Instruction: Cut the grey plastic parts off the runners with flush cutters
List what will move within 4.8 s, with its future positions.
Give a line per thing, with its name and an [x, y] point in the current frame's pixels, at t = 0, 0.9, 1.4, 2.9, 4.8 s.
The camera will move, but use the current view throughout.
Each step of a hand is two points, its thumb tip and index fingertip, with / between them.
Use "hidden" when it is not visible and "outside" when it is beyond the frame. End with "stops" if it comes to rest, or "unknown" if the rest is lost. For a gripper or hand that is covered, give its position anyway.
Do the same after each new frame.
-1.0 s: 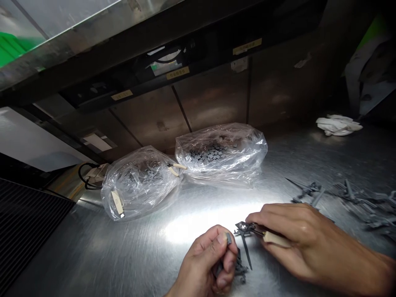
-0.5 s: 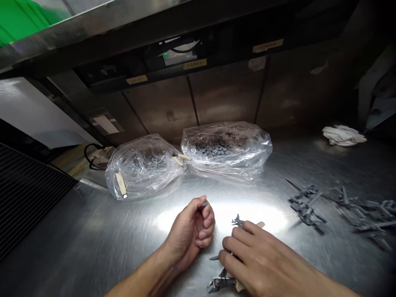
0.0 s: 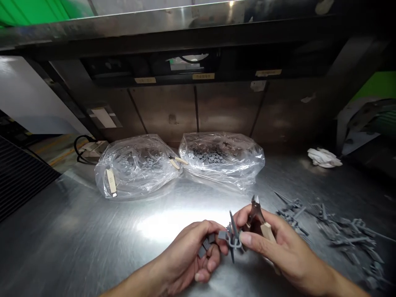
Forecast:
flush cutters with cream handles: [262, 224] [258, 254] hidden [248, 240] [299, 220]
grey plastic runner: [233, 237] [230, 219] [222, 211] [234, 226] [290, 217]
handful of small grey plastic squares: [206, 245] [199, 238] [201, 236] hidden hidden
left hand: [219, 222]/[228, 235] [219, 217]/[217, 212] [219, 214]/[217, 216] [225, 222]/[226, 228] unknown
right hand: [242, 231]/[239, 229] [254, 254]/[240, 240] unknown

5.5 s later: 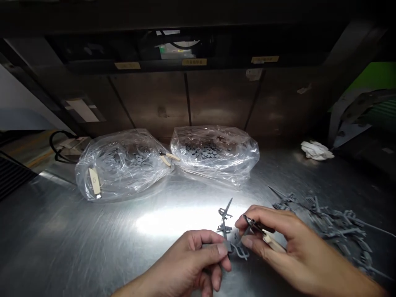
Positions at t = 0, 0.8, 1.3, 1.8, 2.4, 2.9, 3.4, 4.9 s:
flush cutters with cream handles: [264, 233] [255, 238] [250, 241] [249, 244] [251, 246] [251, 247] [250, 243] [269, 229]
grey plastic runner: [237, 248] [210, 202] [228, 218] [234, 231] [237, 237] [236, 238] [242, 245] [226, 221]
handful of small grey plastic squares: hidden [187, 244] [194, 256] hidden hidden hidden hidden [201, 255]
left hand: [233, 243]/[228, 255] [208, 220]/[205, 222] [219, 231]/[212, 237] [222, 234]/[216, 241] [224, 240]/[218, 246] [225, 238]/[219, 246] [222, 234]/[215, 240] [218, 225]/[226, 239]

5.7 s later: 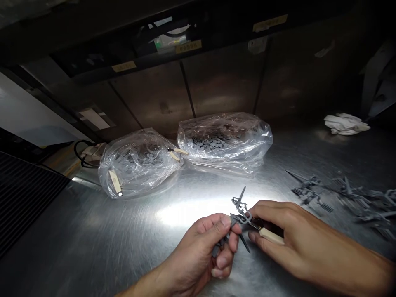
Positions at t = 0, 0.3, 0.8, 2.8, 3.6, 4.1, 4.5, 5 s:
flush cutters with cream handles: [261, 230] [263, 230] [266, 235] [328, 189] [305, 219] [264, 236] stops
grey plastic runner: [243, 215] [247, 223] [249, 230] hidden hidden hidden hidden hidden
grey plastic runner: hidden hidden hidden [303, 186] [241, 211] [239, 210] [240, 215] [240, 216]
left hand: [233, 218]/[239, 233] [235, 219]/[239, 241] [237, 227]/[240, 250] unknown
right hand: [257, 235]/[254, 238] [263, 229]/[250, 230] [263, 227]/[252, 234] [323, 196]/[330, 207] [276, 225]/[268, 216] [254, 239]/[245, 240] [257, 235]/[256, 239] [257, 236]/[259, 242]

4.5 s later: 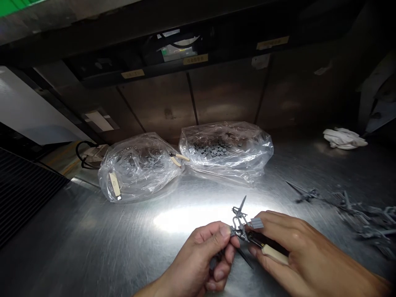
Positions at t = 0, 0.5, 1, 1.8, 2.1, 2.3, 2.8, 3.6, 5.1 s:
flush cutters with cream handles: [264, 246] [263, 247] [262, 245] [262, 247] [263, 238] [263, 240] [299, 233] [275, 248] [296, 260]
grey plastic runner: [242, 226] [242, 227] [243, 229] [245, 234] [249, 224] [244, 226] [233, 224] [232, 225] [251, 237]
handful of small grey plastic squares: [216, 260] [215, 261] [216, 260] [214, 262] [213, 250] [213, 256] hidden hidden hidden
left hand: [234, 226]/[235, 246] [235, 226]/[235, 246] [235, 227]/[234, 247] [234, 232]/[234, 248] [221, 224]/[225, 243] [228, 225]/[226, 256] [243, 232]/[250, 256] [247, 238]/[247, 269] [247, 246]/[244, 249]
right hand: [258, 247]/[256, 251] [258, 248]/[259, 256] [263, 240]/[259, 250] [264, 240]/[257, 252] [266, 230]/[253, 230] [266, 227]/[249, 221] [258, 236]/[238, 215] [269, 262]/[246, 254] [276, 249]/[265, 249]

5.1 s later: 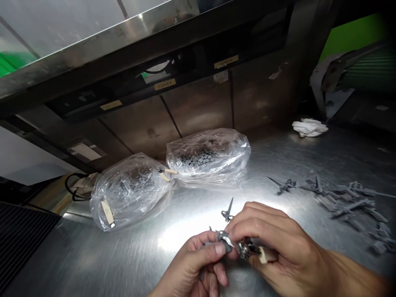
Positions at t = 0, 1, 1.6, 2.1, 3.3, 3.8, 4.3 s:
flush cutters with cream handles: [258, 252] [253, 248] [252, 249] [252, 248] [258, 216] [279, 176] outside
grey plastic runner: [229, 239] [225, 236] [228, 239] [229, 243] [267, 279] stops
handful of small grey plastic squares: hidden [201, 269] [199, 259] [198, 258] [200, 258] [178, 207] [200, 148]
left hand: [228, 248]/[228, 252] [219, 241]/[222, 248] [220, 245]/[218, 240] [216, 239]/[217, 239] [215, 237]/[218, 233] [192, 184]/[194, 191] [214, 128]/[213, 132]
right hand: [245, 245]/[231, 247] [256, 257]/[240, 259] [256, 255]/[237, 257] [253, 249]/[242, 257] [253, 221]/[249, 218] [276, 179]/[266, 174] [386, 112]/[364, 113]

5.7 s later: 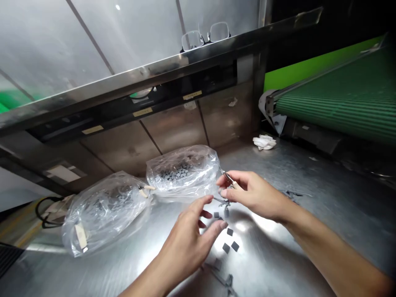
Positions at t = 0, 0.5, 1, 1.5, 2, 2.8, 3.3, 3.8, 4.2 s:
flush cutters with cream handles: [233, 182] [215, 202] [216, 204] [218, 236] [210, 234] [211, 236] [212, 237] [214, 232] [209, 226]
grey plastic runner: [222, 203] [203, 222] [206, 224] [188, 217] [191, 221] [192, 226] [197, 230] [203, 223] [198, 218]
left hand: [225, 221]/[216, 198] [201, 225]/[203, 206] [202, 225]/[206, 224] [182, 223]/[182, 217] [185, 228]/[187, 223] [186, 230]/[190, 226] [186, 231]/[189, 229] [187, 232]/[189, 226] [186, 227]/[193, 243]
right hand: [222, 190]/[219, 191] [201, 215]/[204, 213] [197, 215]/[206, 216] [216, 243]/[206, 239] [205, 238]/[201, 241] [210, 235]/[208, 244] [212, 235]/[206, 244] [212, 232]/[207, 240] [214, 218]/[207, 221]

